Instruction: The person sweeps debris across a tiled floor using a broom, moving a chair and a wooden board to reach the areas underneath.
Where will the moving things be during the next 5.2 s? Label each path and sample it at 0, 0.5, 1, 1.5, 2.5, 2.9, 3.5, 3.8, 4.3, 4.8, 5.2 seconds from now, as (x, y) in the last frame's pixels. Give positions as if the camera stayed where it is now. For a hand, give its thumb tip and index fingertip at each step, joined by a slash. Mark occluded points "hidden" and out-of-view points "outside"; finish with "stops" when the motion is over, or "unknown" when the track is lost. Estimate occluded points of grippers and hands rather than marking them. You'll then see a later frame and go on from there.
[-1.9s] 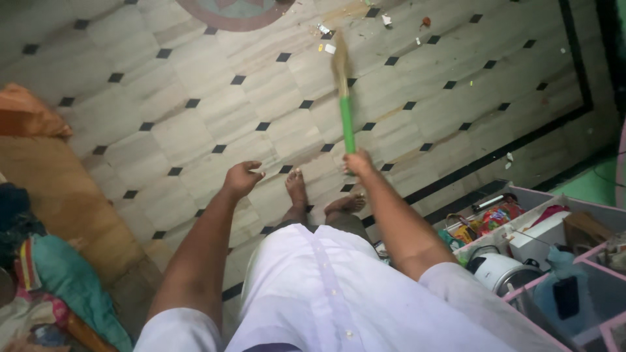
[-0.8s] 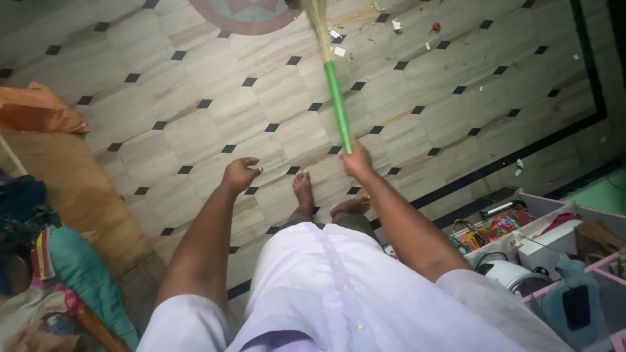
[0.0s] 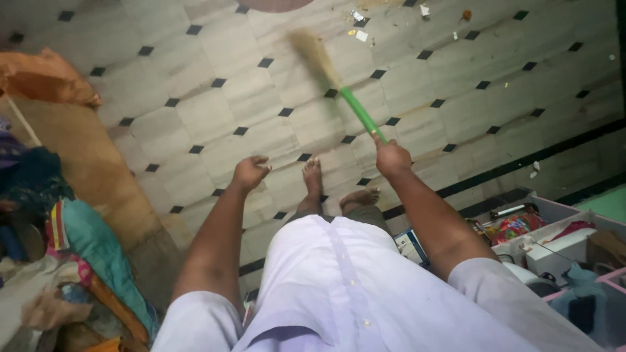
grass broom with green handle: (344, 91) (332, 114) (339, 169) (343, 199) (382, 148) (378, 16) (299, 124) (318, 5) (322, 84) (415, 71) (466, 85)
left hand: (272, 168)/(266, 159) (272, 163)/(267, 156) (281, 177)/(273, 169) (292, 215)/(280, 206) (286, 176)/(278, 162) (233, 140)/(229, 126) (210, 129)/(208, 117) (191, 131)/(188, 120) (259, 108)/(259, 96) (287, 115)/(285, 105) (343, 118)/(340, 107)
right hand: (380, 152)/(377, 135) (381, 177)/(379, 158) (402, 196)/(397, 187) (406, 200)/(407, 192) (425, 143)/(430, 142) (385, 111)/(397, 93) (336, 134)/(343, 137) (334, 76)/(340, 66) (357, 165)/(353, 144) (416, 134)/(420, 124) (419, 165)/(442, 151)

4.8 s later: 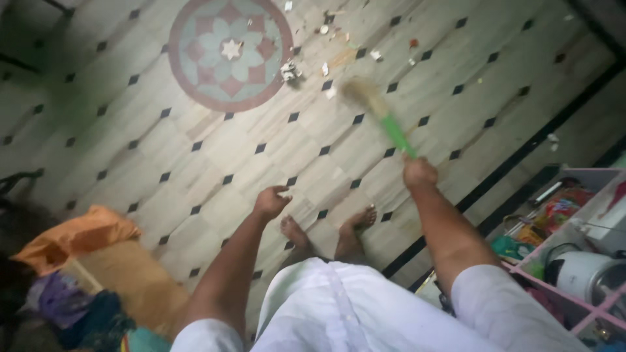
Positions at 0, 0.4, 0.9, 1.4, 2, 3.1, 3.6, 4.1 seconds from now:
grass broom with green handle: (384, 117) (433, 114) (419, 176) (364, 88) (257, 119) (297, 92) (311, 58) (314, 90)
crumpled paper wad: (290, 72) (290, 72) (290, 72) (290, 72) (290, 72) (290, 72) (347, 21) (342, 39)
left hand: (291, 197)/(286, 189) (338, 181)/(333, 173) (356, 182)/(350, 172) (370, 154)/(372, 162) (297, 132)/(295, 136) (317, 123)/(316, 125) (316, 112)/(316, 116) (331, 124)/(330, 128)
right hand: (410, 168)/(411, 157) (425, 196)/(440, 175) (403, 201)/(403, 204) (386, 165)/(378, 170) (399, 171)/(403, 183) (381, 164)/(387, 174) (388, 94)/(394, 104) (385, 80)/(391, 87)

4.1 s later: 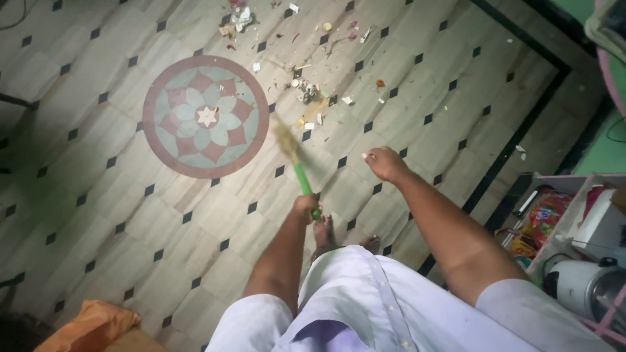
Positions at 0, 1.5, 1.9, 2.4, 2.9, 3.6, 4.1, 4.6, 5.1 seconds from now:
grass broom with green handle: (297, 164) (486, 190) (536, 202) (521, 192) (510, 130) (494, 152) (539, 193) (539, 112) (557, 103)
left hand: (320, 194)/(319, 197) (426, 174)/(429, 176) (439, 161)/(438, 163) (421, 137)/(415, 141) (443, 128)/(440, 132) (433, 137)/(432, 137) (464, 128)/(458, 131) (530, 152)/(556, 133) (540, 147)/(543, 142)
right hand: (365, 156)/(371, 158) (486, 233)/(483, 229) (507, 234)/(503, 234) (494, 209)/(492, 212) (494, 189)/(499, 177) (490, 196)/(490, 189) (509, 202)/(509, 203) (534, 161)/(528, 157) (545, 168)/(542, 166)

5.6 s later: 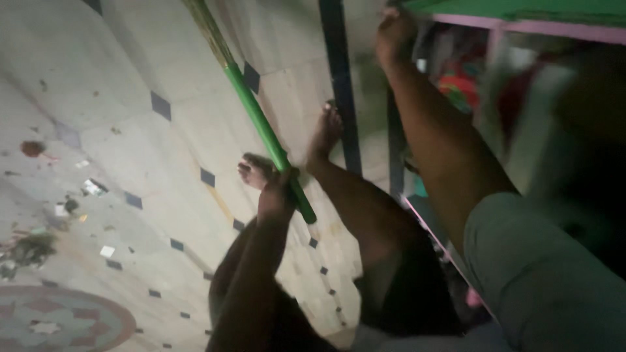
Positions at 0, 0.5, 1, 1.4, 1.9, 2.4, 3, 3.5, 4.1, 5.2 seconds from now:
grass broom with green handle: (233, 70) (208, 12) outside outside (152, 84) outside outside outside (427, 287) (317, 279)
left hand: (297, 194)/(305, 174) (281, 147)/(286, 129) (278, 137)/(281, 120) (283, 134)/(284, 117) (280, 237)/(282, 212) outside/(229, 334) outside outside outside outside/(165, 329)
right hand: (389, 15)/(386, 18) (370, 0)/(369, 4) (361, 3)/(361, 4) (343, 9)/(344, 9) (383, 141)/(387, 144) unknown

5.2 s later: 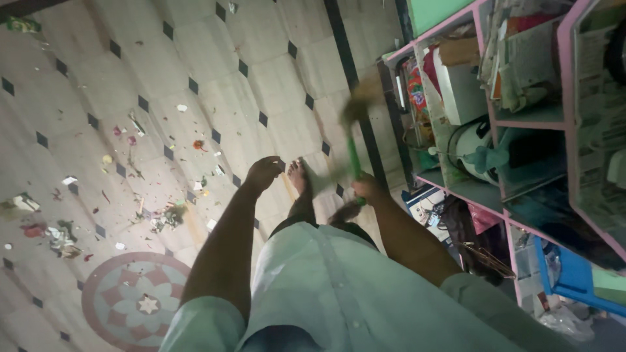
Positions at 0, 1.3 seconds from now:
grass broom with green handle: (351, 142) (390, 181)
left hand: (280, 169)/(280, 161) (312, 182)/(311, 174)
right hand: (353, 184)/(351, 175) (369, 217)/(366, 214)

